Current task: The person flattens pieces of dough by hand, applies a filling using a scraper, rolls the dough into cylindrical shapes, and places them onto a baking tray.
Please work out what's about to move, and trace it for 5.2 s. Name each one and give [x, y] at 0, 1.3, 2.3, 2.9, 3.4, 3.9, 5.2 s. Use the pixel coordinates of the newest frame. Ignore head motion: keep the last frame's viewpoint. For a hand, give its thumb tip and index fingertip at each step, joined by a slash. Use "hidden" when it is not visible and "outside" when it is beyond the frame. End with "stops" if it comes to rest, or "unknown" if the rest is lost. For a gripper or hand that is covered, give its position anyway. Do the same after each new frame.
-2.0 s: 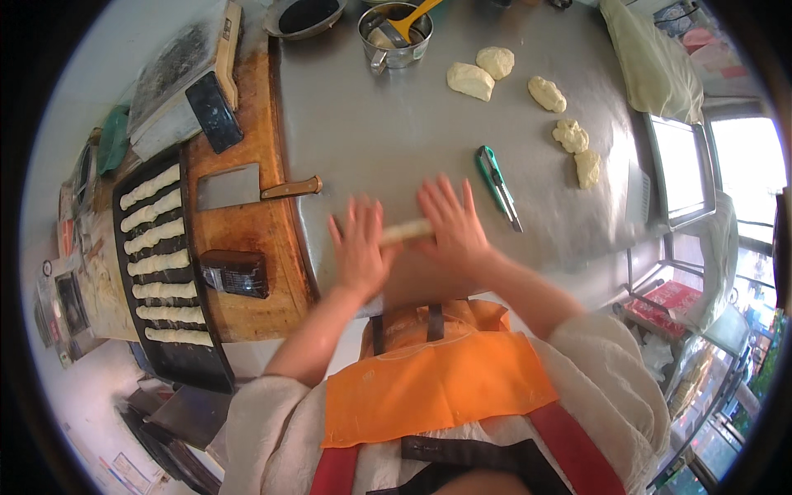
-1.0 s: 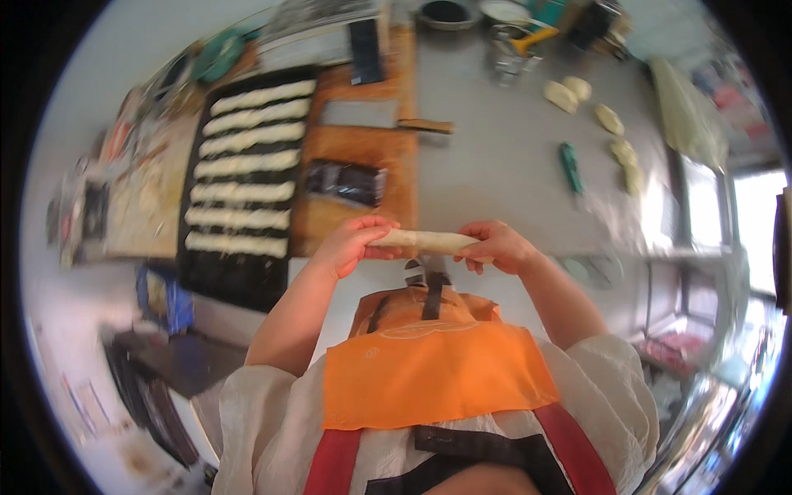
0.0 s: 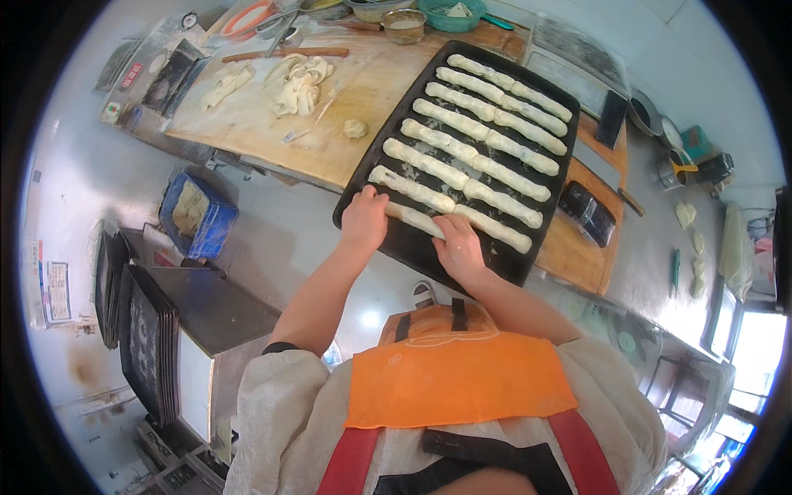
rolled dough stick: [412, 218] [401, 214] [385, 209] [414, 213] stops
pale dough piece: [682, 217] [682, 217] [682, 217] [682, 217] [682, 217] [682, 217] [648, 246]
yellow-handled brush: [679, 168] [679, 168] [679, 168] [679, 168] [664, 162] [660, 241] [680, 174]
left hand: [377, 214]/[383, 199] [365, 208]/[375, 200] [421, 241]/[424, 222] [511, 261]/[515, 241] [564, 274]/[568, 261] [619, 253]/[624, 244] [637, 264]/[639, 252]
right hand: [435, 240]/[434, 218] [423, 237]/[424, 224] [505, 257]/[510, 246] [667, 197]/[671, 198] [667, 155]/[668, 161] [664, 231]/[661, 231] [652, 244]/[650, 244]

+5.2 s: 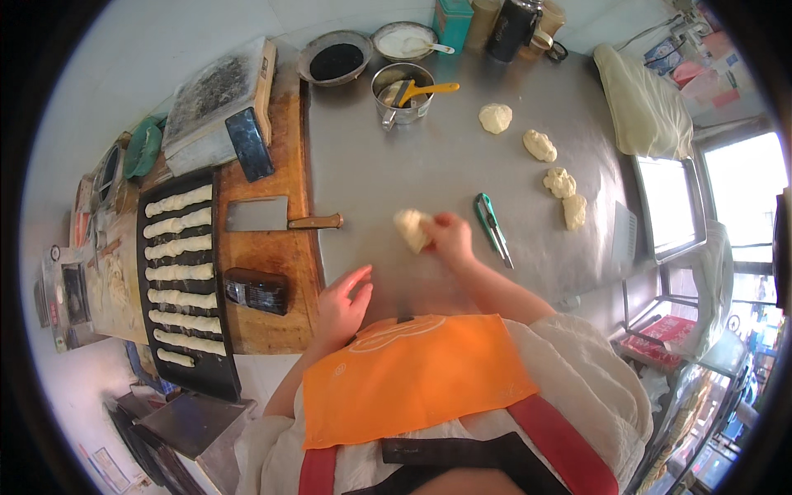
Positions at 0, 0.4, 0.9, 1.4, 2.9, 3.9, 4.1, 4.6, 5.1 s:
wooden-handled cleaver: [273, 215] [273, 215] [273, 215] [273, 215] [273, 215] [273, 215] [273, 215] [273, 215] [254, 279]
left hand: [369, 288]/[368, 269] [380, 272]/[376, 248] [380, 261]/[370, 242] [394, 257]/[398, 233] [402, 288]/[402, 258] [402, 288]/[401, 251] [402, 285]/[400, 252] [285, 305]/[275, 289] [271, 300]/[256, 286]
right hand: [427, 218]/[435, 213] [395, 272]/[397, 231] [401, 248]/[403, 220] [429, 243]/[421, 233] [416, 301]/[413, 258] [414, 299]/[409, 258] [414, 302]/[409, 263] [337, 226]/[317, 202] [324, 304]/[332, 290]

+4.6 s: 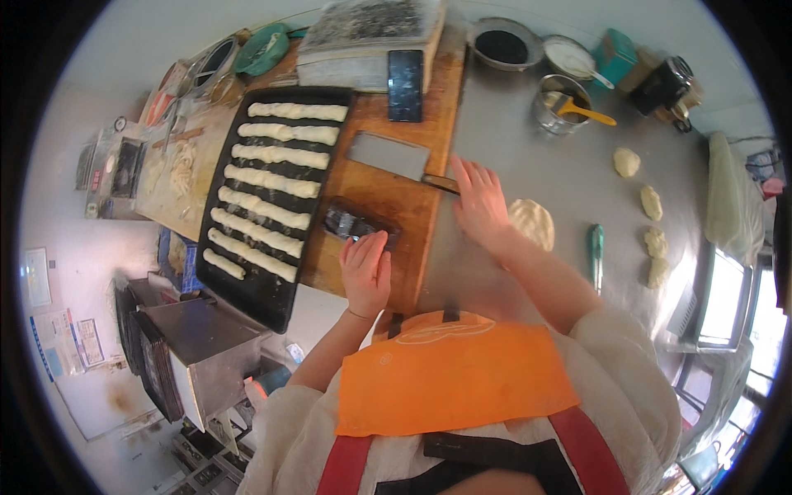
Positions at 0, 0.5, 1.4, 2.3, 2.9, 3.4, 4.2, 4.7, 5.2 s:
wooden-handled cleaver: [406, 162] [376, 217] [364, 220] [377, 225] [371, 218] [380, 223] [401, 147] stops
dark brown filling slice: hidden hidden [364, 199] [364, 199] [364, 199] [364, 199] [463, 251] [543, 219] [539, 222]
left hand: [388, 253]/[385, 234] [369, 244]/[359, 224] [370, 251]/[356, 229] [371, 249]/[358, 227] [369, 246]/[358, 224] [339, 186]/[346, 168] [445, 241]/[453, 232] [531, 249]/[544, 217] [520, 233]/[517, 200]
right hand: [467, 198]/[459, 167] [437, 267]/[451, 257] [422, 277]/[445, 267] [418, 268]/[442, 261] [419, 267]/[440, 258] [427, 268]/[446, 257] [473, 269]/[471, 248] [547, 224]/[548, 206] [535, 257]/[544, 239]

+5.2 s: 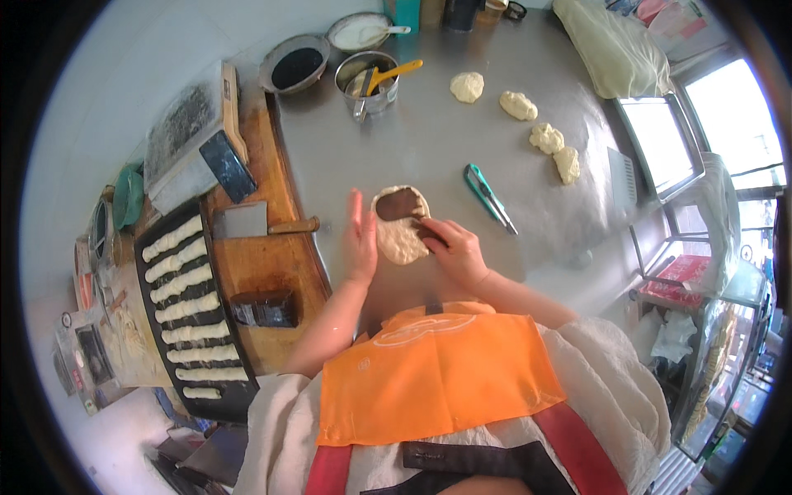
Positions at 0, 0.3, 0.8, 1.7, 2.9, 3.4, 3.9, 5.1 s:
pale dough piece: [401, 226] [398, 224] [402, 224] [401, 199] [413, 255] [415, 276] [421, 266] [432, 245]
left hand: [396, 224]/[378, 196] [404, 257]/[388, 223] [402, 268]/[397, 249] [422, 225]/[410, 188] [428, 283]/[429, 266] [434, 289]/[434, 273] [440, 284]/[439, 268] [440, 276]/[431, 268]
right hand: [423, 236]/[420, 216] [409, 234]/[401, 208] [421, 258]/[418, 236] [413, 165]/[418, 153] [397, 249]/[388, 222] [405, 250]/[384, 225] [403, 254]/[387, 217] [422, 208]/[418, 196]

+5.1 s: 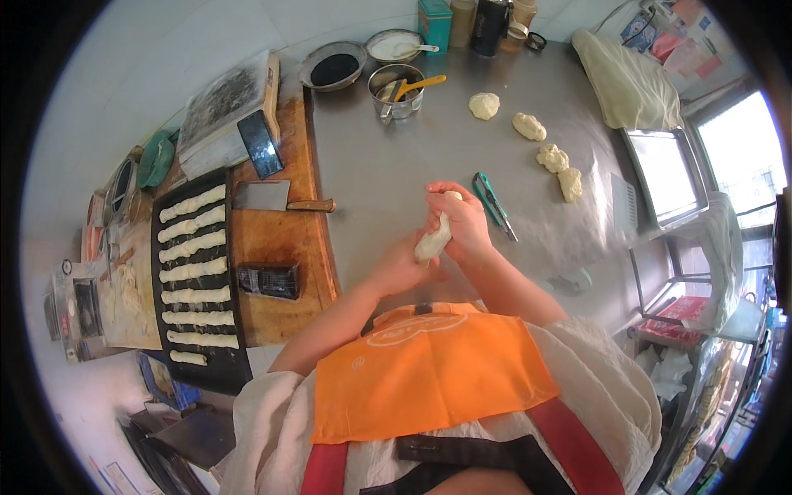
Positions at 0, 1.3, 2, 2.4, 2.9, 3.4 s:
pale dough piece: [436, 235] [408, 256] [410, 254] [412, 253] [405, 223] [413, 243]
left hand: [440, 266]/[432, 259] [400, 233]/[405, 236] [398, 210]/[390, 220] [391, 210]/[383, 224] [385, 211]/[365, 193] [411, 252]/[395, 219]
right hand: [430, 197]/[428, 188] [412, 268]/[414, 260] [406, 268]/[413, 257] [427, 263]/[427, 252] [425, 230]/[425, 199] [419, 265]/[424, 221]

